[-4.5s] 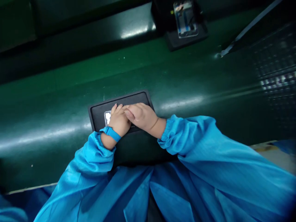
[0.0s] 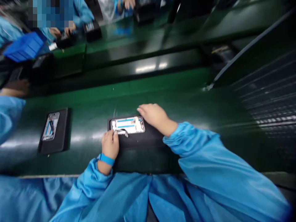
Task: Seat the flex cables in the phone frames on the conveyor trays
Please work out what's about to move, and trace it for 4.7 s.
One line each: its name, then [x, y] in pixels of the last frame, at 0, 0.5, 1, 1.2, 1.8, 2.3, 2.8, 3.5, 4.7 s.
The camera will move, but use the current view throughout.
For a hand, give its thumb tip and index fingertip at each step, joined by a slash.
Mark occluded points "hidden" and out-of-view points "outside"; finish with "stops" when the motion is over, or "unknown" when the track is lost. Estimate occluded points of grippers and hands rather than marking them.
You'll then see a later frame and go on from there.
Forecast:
beige pry stick: hidden hidden hidden hidden hidden [154, 135] [148, 129] [146, 131] [144, 125]
left hand: [116, 135]/[116, 132] [123, 141]/[123, 135] [132, 138]/[135, 135] [131, 136]/[134, 135] [133, 135]/[134, 133] [136, 133]/[136, 135] [136, 135]/[137, 135] [136, 135]/[138, 135] [130, 124]/[131, 125]
right hand: [139, 112]/[140, 114] [137, 147]/[140, 145] [137, 136]/[136, 140] [137, 134]/[134, 135] [138, 130]/[134, 128] [151, 120]/[150, 119] [152, 124]/[151, 119] [148, 127]/[147, 122] [147, 114]/[143, 115]

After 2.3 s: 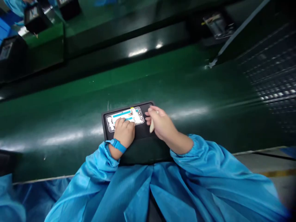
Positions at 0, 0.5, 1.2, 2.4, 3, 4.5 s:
beige pry stick: [152, 124] [146, 119] [143, 121] [141, 114] [140, 113] hidden
left hand: [133, 124]/[134, 125] [133, 126]/[135, 125] [133, 126]/[135, 125] [125, 115]/[127, 116] [129, 119]/[129, 117] [129, 120]/[130, 118]
right hand: [148, 108]/[147, 107] [149, 113]/[147, 107] [145, 117]/[143, 111] [143, 102]/[138, 103] [142, 99]/[140, 101] [127, 111]/[125, 110]

